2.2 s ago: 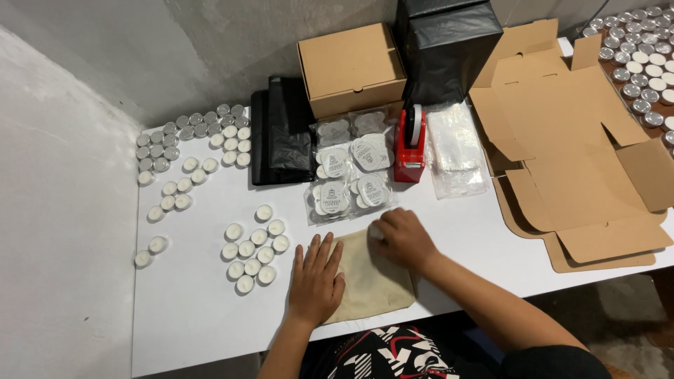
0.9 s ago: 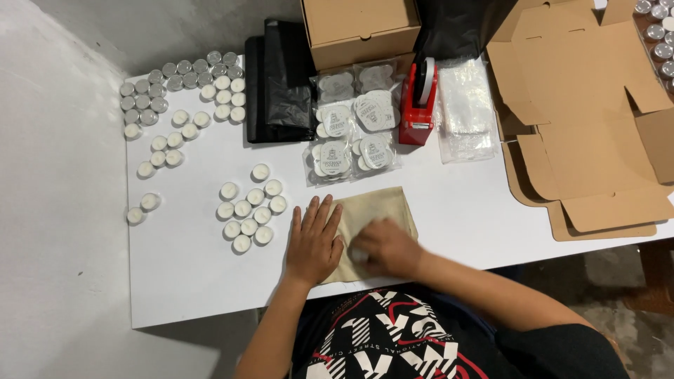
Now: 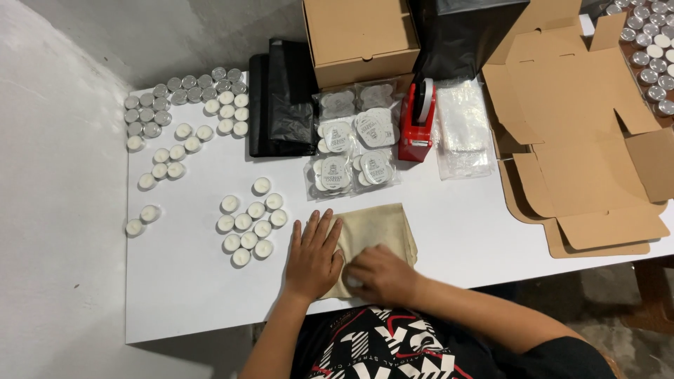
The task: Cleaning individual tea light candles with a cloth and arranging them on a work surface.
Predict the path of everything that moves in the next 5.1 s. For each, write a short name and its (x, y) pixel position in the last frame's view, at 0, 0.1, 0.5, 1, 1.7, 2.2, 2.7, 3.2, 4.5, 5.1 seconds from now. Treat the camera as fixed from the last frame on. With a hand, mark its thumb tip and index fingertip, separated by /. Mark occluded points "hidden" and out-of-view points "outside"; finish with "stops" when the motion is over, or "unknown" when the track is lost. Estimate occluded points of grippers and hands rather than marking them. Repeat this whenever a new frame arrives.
white tea light candle: (354, 280) (357, 279) (370, 228) (369, 235) (371, 234) (370, 246) (372, 248) (371, 238) (370, 248) (370, 242)
right hand: (348, 289)/(347, 274) (352, 287)/(350, 273) (371, 238)/(366, 222) (369, 242)/(364, 228) (369, 237)/(364, 227) (366, 253)/(365, 239) (365, 254)/(363, 241) (365, 247)/(365, 229) (365, 257)/(368, 241) (362, 254)/(369, 238)

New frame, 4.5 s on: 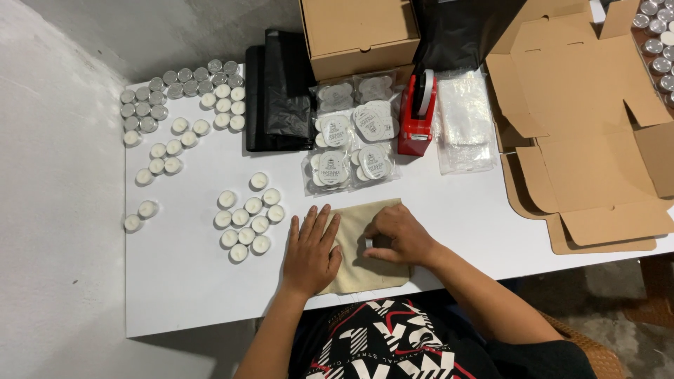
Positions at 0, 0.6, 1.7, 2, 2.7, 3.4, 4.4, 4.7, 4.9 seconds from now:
white tea light candle: (369, 243) (368, 237) (366, 232) (366, 234) (368, 223) (365, 252) (366, 228) (365, 244) (365, 231)
right hand: (363, 252)/(366, 236) (361, 249)/(367, 232) (360, 242)/(364, 226) (359, 245)/(362, 228) (362, 233)/(367, 219) (359, 267)/(362, 247) (361, 234)/(359, 218) (357, 253)/(357, 237) (358, 241)/(358, 221)

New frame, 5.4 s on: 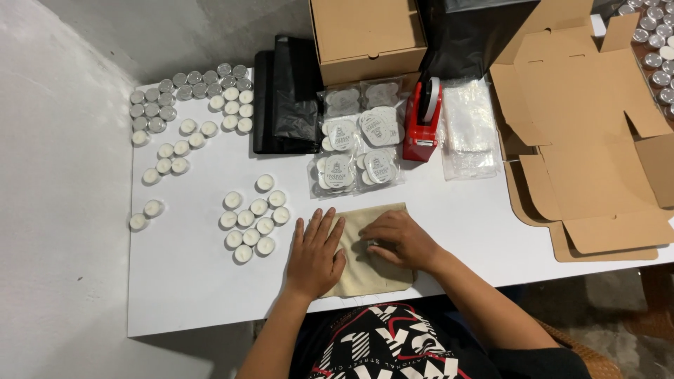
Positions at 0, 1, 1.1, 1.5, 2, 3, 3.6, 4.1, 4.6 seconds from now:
white tea light candle: (372, 243) (371, 243) (372, 243) (375, 239) (368, 239) (422, 201) stops
white tea light candle: (265, 245) (265, 245) (265, 245) (265, 245) (265, 245) (265, 245) (279, 255) (354, 244) (355, 260)
left hand: (342, 251)/(344, 219) (342, 252)/(344, 220) (342, 252)/(344, 220) (342, 252)/(345, 220) (342, 253)/(345, 222) (308, 246)/(304, 235) (284, 259)/(278, 247) (364, 267)/(346, 228) (356, 274)/(342, 227)
right hand: (366, 248)/(360, 238) (367, 249)/(362, 237) (369, 249)/(362, 236) (370, 244)/(363, 225) (367, 247)/(362, 232) (379, 247)/(380, 227) (377, 245)/(378, 227) (377, 246)/(377, 224) (353, 269)/(352, 250)

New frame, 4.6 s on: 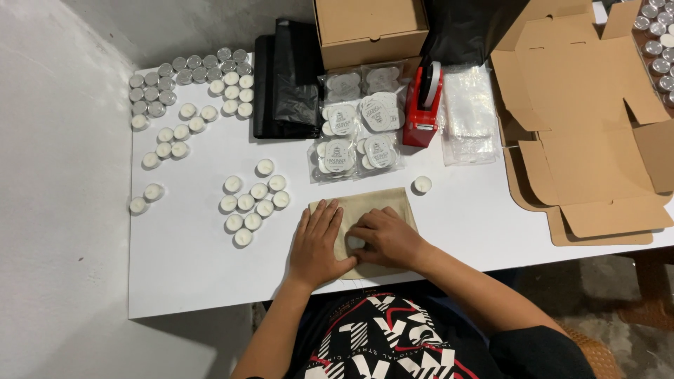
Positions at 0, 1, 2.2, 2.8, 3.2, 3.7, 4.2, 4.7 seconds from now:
white tea light candle: (355, 242) (356, 240) (364, 233) (363, 254) (361, 253) (380, 200) (357, 240) (369, 248)
left hand: (356, 256)/(342, 210) (369, 285)/(342, 210) (366, 261)/(346, 210) (344, 247)/(346, 210) stops
right hand: (353, 252)/(352, 233) (356, 251)/(354, 234) (367, 239)/(366, 224) (361, 260)/(357, 248) (362, 262)/(356, 247) (381, 209)/(380, 192) (360, 251)/(352, 234) (371, 256)/(364, 241)

